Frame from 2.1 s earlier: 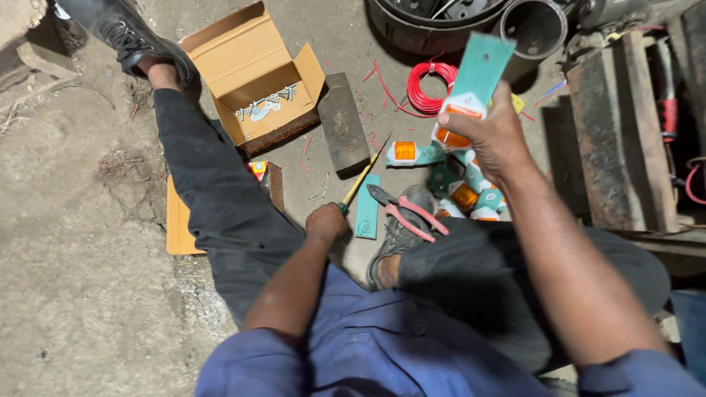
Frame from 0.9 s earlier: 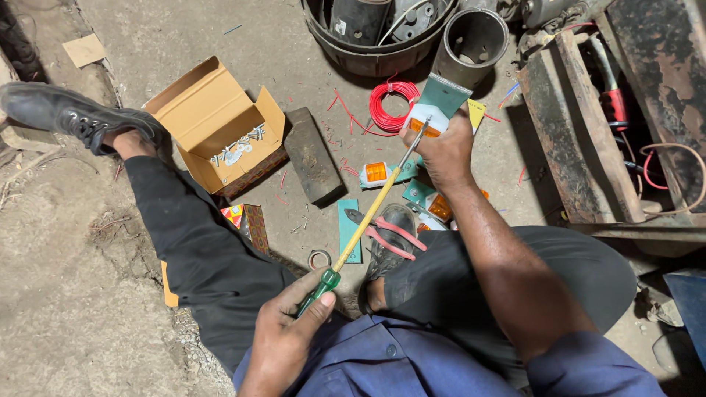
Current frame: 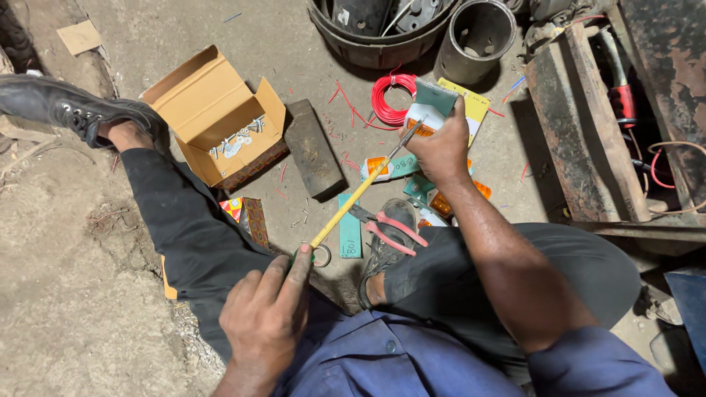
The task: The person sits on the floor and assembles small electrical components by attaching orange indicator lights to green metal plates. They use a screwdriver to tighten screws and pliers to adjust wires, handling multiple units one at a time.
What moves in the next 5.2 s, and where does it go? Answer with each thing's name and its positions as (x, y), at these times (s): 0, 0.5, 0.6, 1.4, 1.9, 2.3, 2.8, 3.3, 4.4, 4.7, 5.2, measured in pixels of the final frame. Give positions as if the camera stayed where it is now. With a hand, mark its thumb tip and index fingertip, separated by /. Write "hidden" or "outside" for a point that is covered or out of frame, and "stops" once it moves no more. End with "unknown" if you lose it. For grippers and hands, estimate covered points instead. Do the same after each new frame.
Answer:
yellow screwdriver with green handle: (341, 214) (353, 217) (355, 223) (352, 220) (349, 217) (364, 226) (376, 226) (370, 236) (359, 228) (349, 219) (359, 216)
orange indicator light on green plate: (425, 122) (427, 120) (425, 122) (426, 122) (427, 121) (433, 118) (438, 117) (439, 117) (428, 126) (433, 124) (440, 118)
left hand: (303, 271)/(292, 250) (310, 267)/(307, 251) (317, 269)/(328, 268) (323, 288)/(310, 266) (314, 271)/(299, 249) (332, 285)/(319, 262) (341, 287)/(343, 274) (327, 275)/(347, 278) (316, 262)/(312, 251) (308, 266)/(298, 246) (334, 268)/(320, 245)
right hand: (399, 129)/(430, 98) (403, 129)/(434, 98) (403, 130)/(434, 100) (401, 130)/(431, 99) (401, 131)/(422, 103) (407, 125)/(433, 104) (413, 125)/(438, 102) (413, 125)/(445, 101) (408, 132)/(438, 107) (411, 130)/(440, 102) (417, 124)/(450, 91)

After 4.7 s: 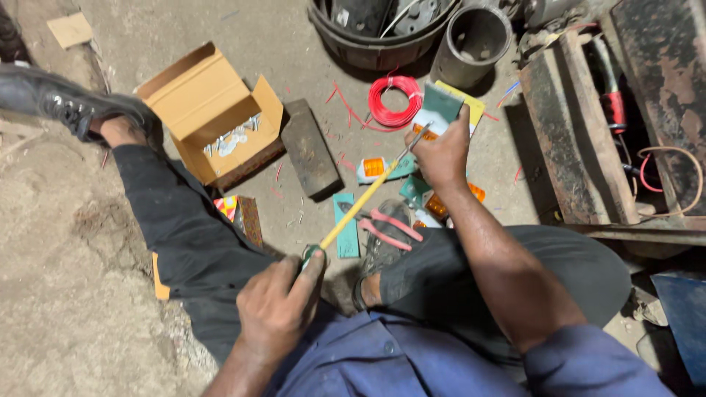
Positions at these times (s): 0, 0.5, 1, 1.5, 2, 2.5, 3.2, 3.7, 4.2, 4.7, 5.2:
yellow screwdriver with green handle: (346, 218) (357, 216) (356, 213) (355, 213) (352, 212) (355, 210) (355, 223) (359, 220) (353, 206) (367, 217) (379, 217)
orange indicator light on green plate: (430, 126) (437, 121) (434, 123) (431, 123) (435, 122) (436, 121) (429, 126) (436, 125) (439, 120) (449, 120) (454, 115)
left hand: (305, 265)/(295, 245) (331, 267)/(318, 244) (322, 263)/(310, 245) (327, 262)/(314, 242) (323, 261)/(312, 240) (322, 267)/(324, 248) (319, 266)/(323, 263) (328, 274)/(315, 251) (306, 270)/(301, 249) (326, 274)/(314, 255) (339, 282)/(329, 266)
right hand: (408, 131)/(438, 105) (414, 126)/(447, 94) (414, 130)/(445, 99) (410, 132)/(438, 102) (415, 127)/(451, 93) (414, 127)/(448, 95) (409, 132)/(440, 106) (413, 130)/(448, 101) (413, 129)/(447, 97) (423, 124)/(459, 96) (426, 120)/(466, 94)

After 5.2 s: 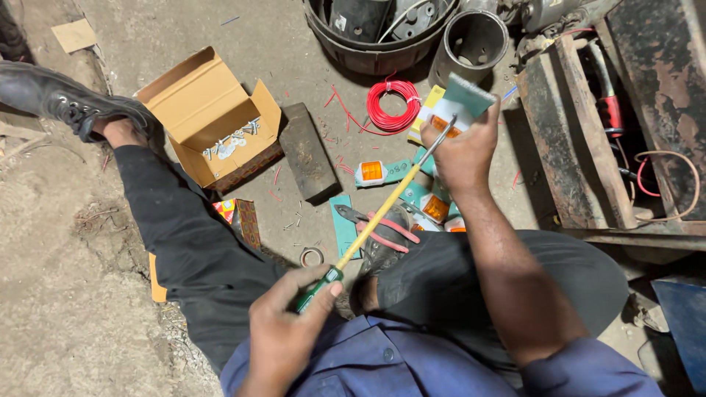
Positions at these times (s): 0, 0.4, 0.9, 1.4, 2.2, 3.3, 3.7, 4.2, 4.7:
yellow screwdriver with green handle: (375, 221) (387, 222) (376, 220) (361, 213) (359, 226) (345, 225) (351, 222) (354, 223) (350, 228)
orange indicator light on green plate: (450, 119) (454, 117) (454, 117) (443, 124) (425, 134) (423, 138) (432, 134) stops
left hand: (334, 286)/(325, 269) (352, 291)/(342, 271) (341, 281)/(329, 263) (324, 278)/(322, 256) (321, 278)/(323, 268) (312, 269)/(299, 254) (315, 274)/(304, 255) (321, 291)/(320, 274) (318, 286)/(308, 275)
right hand: (423, 124)/(462, 98) (429, 121)/(468, 90) (428, 122)/(469, 92) (420, 128)/(457, 95) (406, 141)/(437, 109) (404, 147)/(431, 118) (412, 142)/(442, 110) stops

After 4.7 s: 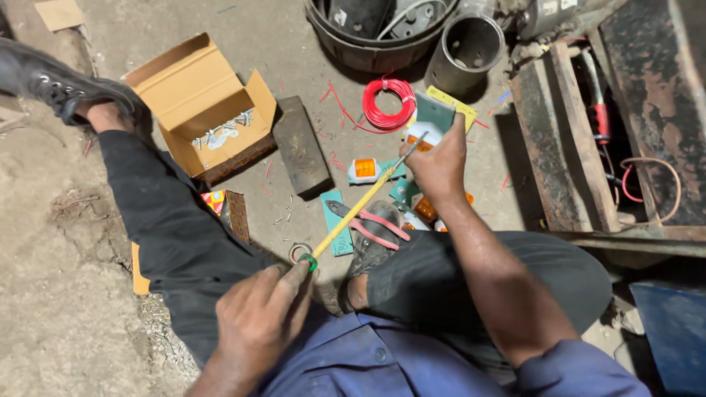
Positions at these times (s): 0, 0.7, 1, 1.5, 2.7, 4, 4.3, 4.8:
yellow screwdriver with green handle: (344, 223) (339, 219) (341, 223) (344, 221) (338, 225) (354, 223) (356, 215) (347, 220)
left hand: (309, 279)/(300, 268) (308, 278)/(299, 263) (297, 271)/(299, 261) (308, 285)/(301, 274) (284, 282)/(286, 265) (320, 298)/(324, 260) (311, 290)/(326, 252) (307, 257)/(322, 253)

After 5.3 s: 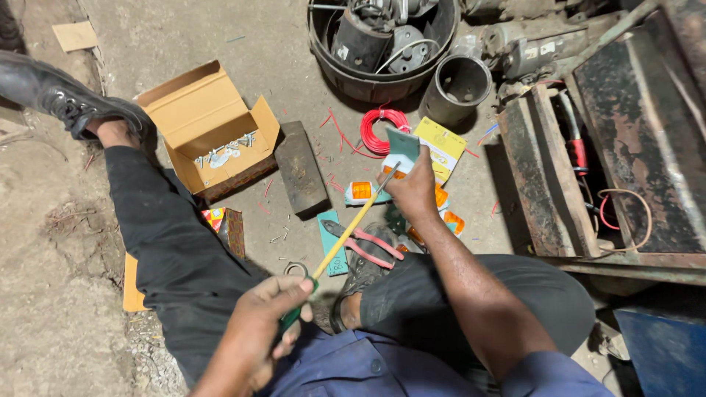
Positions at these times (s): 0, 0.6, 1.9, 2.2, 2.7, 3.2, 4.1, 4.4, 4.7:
yellow screwdriver with green handle: (335, 248) (319, 246) (295, 139) (292, 143) (227, 174) (210, 194) (276, 164) (317, 204) (319, 251)
orange indicator light on green plate: (398, 165) (384, 176) (362, 218) (348, 257) (337, 208) (330, 196) (366, 192) (400, 169) (405, 165)
left hand: (310, 285)/(313, 287) (291, 302)/(280, 285) (293, 234)/(269, 229) (309, 213)/(301, 205) (288, 215)/(279, 221) (280, 217)/(268, 215) (336, 232)/(324, 227) (294, 284)/(278, 271) (289, 322)/(272, 296)
right hand: (379, 176)/(404, 149) (368, 188)/(392, 158) (351, 208)/(354, 190) (333, 244)/(326, 234) (358, 201)/(343, 211) (337, 226)/(336, 236) (361, 185)/(373, 165) (377, 171)/(427, 122) (385, 167)/(401, 142)

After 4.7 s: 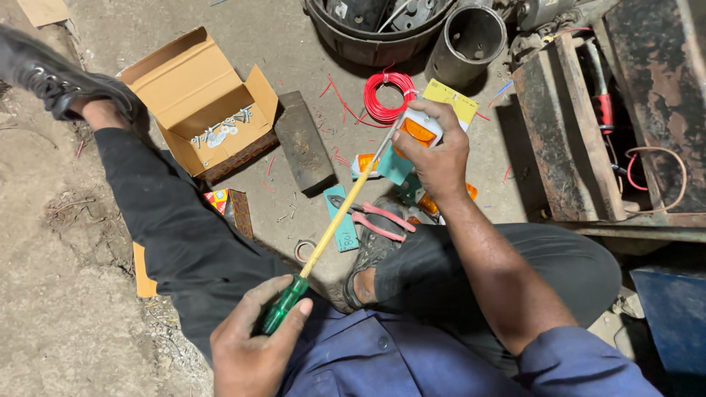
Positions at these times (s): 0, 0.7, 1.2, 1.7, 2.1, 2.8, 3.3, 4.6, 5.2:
yellow screwdriver with green handle: (331, 229) (353, 235) (349, 238) (351, 237) (348, 236) (351, 233) (352, 232) (341, 243) (344, 243)
left hand: (306, 302)/(286, 278) (314, 309)/(312, 287) (305, 302)/(313, 291) (304, 299)/(313, 293) (298, 295)/(315, 291) (305, 295)/(317, 287) (308, 296)/(320, 289) (310, 302)/(294, 286) (310, 307)/(294, 292)
right hand: (394, 136)/(411, 109) (395, 133)/(413, 120) (397, 136)/(412, 120) (398, 133)/(413, 120) (399, 134)/(440, 84) (396, 133)/(433, 106) (398, 130)/(437, 108) (392, 138)/(428, 115) (394, 138)/(429, 113)

